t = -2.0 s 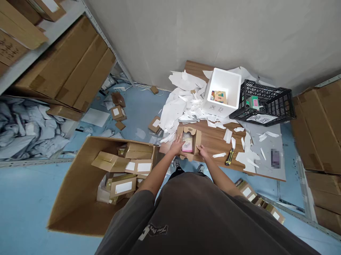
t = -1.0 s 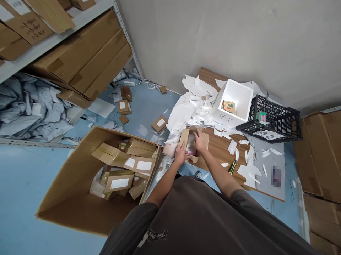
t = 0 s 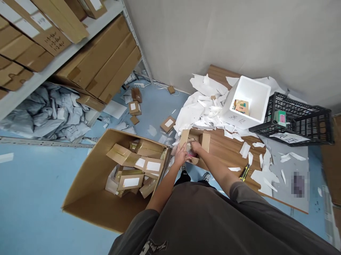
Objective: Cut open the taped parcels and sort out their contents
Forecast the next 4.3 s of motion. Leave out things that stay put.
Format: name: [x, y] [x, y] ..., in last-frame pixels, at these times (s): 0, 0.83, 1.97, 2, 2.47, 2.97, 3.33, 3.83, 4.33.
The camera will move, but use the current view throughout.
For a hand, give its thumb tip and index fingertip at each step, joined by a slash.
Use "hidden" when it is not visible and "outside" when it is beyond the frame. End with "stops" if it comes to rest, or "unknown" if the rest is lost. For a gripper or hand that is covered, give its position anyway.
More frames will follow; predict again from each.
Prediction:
pink and yellow product box: [191, 147] [219, 156] [215, 155] [215, 155] [223, 157] [226, 166] stops
white foam wrapping sheet: [191, 145] [217, 153] [212, 153] [212, 153] [219, 156] [216, 154] [216, 154] [222, 163] [222, 163]
left hand: [191, 158]/[188, 158] [191, 153]/[189, 147] [208, 157]/[211, 153] [209, 157]/[211, 153] [207, 158]/[209, 153] [207, 157]/[208, 149] [207, 157]/[207, 149] [222, 165]/[221, 163] [224, 165]/[224, 161]
right hand: [186, 147]/[188, 143] [218, 153]/[217, 147] [214, 156]/[215, 153] [214, 155]/[214, 154] [231, 157]/[230, 159] [231, 161]/[233, 160] [240, 163]/[239, 164] [234, 164]/[236, 163] [234, 161]/[234, 160]

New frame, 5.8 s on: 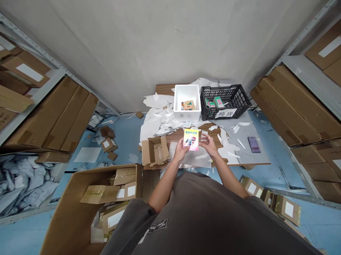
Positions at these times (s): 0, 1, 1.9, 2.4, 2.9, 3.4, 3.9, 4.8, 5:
pink and yellow product box: [191, 140] [190, 137] [199, 133] [193, 117] [189, 104] stops
white foam wrapping sheet: [194, 157] [194, 157] [194, 157] [194, 157] [194, 157] [194, 157] [190, 154] [176, 147] [163, 145]
left hand: [191, 146]/[187, 138] [187, 144]/[184, 135] [200, 138]/[195, 130] [189, 114]/[187, 111] [184, 98]/[181, 95] [185, 118]/[182, 115] [185, 158]/[178, 151] [180, 154]/[180, 151] [159, 154]/[158, 150]
right hand: [198, 144]/[200, 136] [196, 143]/[198, 135] [211, 137]/[210, 132] [199, 113]/[200, 111] [194, 97]/[196, 98] [202, 113]/[202, 115] [201, 155]/[200, 152] [175, 149]/[177, 145] [165, 143]/[166, 143]

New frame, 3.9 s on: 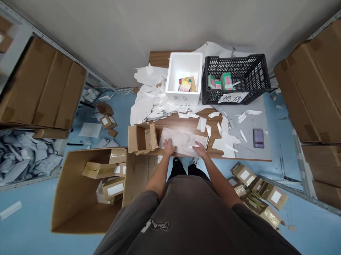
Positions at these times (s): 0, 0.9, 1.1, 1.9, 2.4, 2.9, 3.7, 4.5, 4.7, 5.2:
small open cardboard box: [143, 138] [143, 138] [143, 138] [151, 138] [160, 135] [237, 159] outside outside hidden hidden
white foam wrapping sheet: [183, 142] [165, 138] [150, 133] [150, 136] [158, 131] [233, 152] outside outside hidden hidden
left hand: [176, 147]/[170, 139] [167, 146]/[169, 142] [144, 144]/[145, 139] [144, 152]/[144, 145] [152, 151]/[155, 146] [212, 164]/[217, 164] [278, 236]/[297, 242] [237, 185]/[247, 177] [201, 176]/[205, 165] [111, 206]/[100, 198]
right hand: [193, 147]/[194, 142] [162, 141]/[166, 136] [151, 133]/[154, 132] [157, 156]/[155, 148] [169, 151]/[165, 150] [228, 178]/[226, 173] outside [256, 194]/[266, 187] [225, 177]/[231, 167] [125, 189]/[115, 180]

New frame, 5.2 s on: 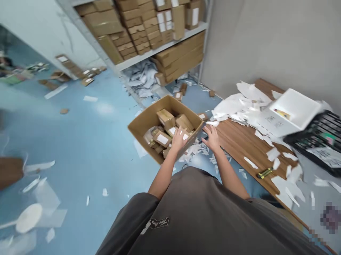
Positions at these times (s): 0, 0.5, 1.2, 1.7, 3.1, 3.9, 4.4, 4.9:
small parcel with shiny tape: hidden [177, 132] [183, 135] [185, 136] [217, 129] [251, 141] [250, 139] [249, 137]
left hand: [186, 140]/[186, 129] [172, 142]/[168, 132] [181, 137]/[175, 134] [183, 137]/[178, 135] [212, 134]/[219, 120] [242, 142]/[246, 131] [246, 137]/[251, 132] [236, 143]/[243, 140]
right hand: [202, 138]/[204, 127] [183, 133]/[180, 122] [183, 134]/[177, 128] [186, 136]/[181, 133] [217, 136]/[220, 123] [247, 146]/[258, 140] [253, 142]/[263, 135] [245, 151]/[247, 145]

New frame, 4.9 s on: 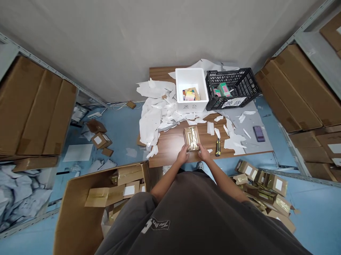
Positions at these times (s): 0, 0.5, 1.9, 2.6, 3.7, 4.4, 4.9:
yellow and black utility knife: [218, 147] [218, 147] [218, 147] [218, 147] [216, 147] [214, 140] [191, 132]
left hand: [188, 155]/[190, 145] [189, 138]/[188, 134] [192, 154]/[193, 144] [191, 145]/[189, 135] [194, 142]/[183, 130] [197, 144]/[187, 131] unknown
right hand: [199, 152]/[196, 144] [198, 134]/[196, 131] unknown

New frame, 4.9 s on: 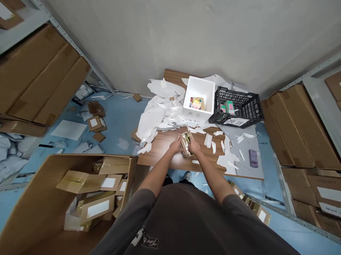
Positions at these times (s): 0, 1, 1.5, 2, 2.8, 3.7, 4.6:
small parcel with shiny tape: [188, 144] [186, 145] [187, 144] [189, 145] [188, 151] stops
yellow and black utility knife: [188, 140] [187, 142] [192, 151] [195, 155] [202, 148] [202, 159] [201, 162]
right hand: [188, 143]/[189, 137] [187, 150]/[188, 140] [191, 157]/[192, 153] [197, 159]/[196, 156] [196, 152]/[200, 147] [201, 158]/[199, 159] [200, 161]/[198, 163]

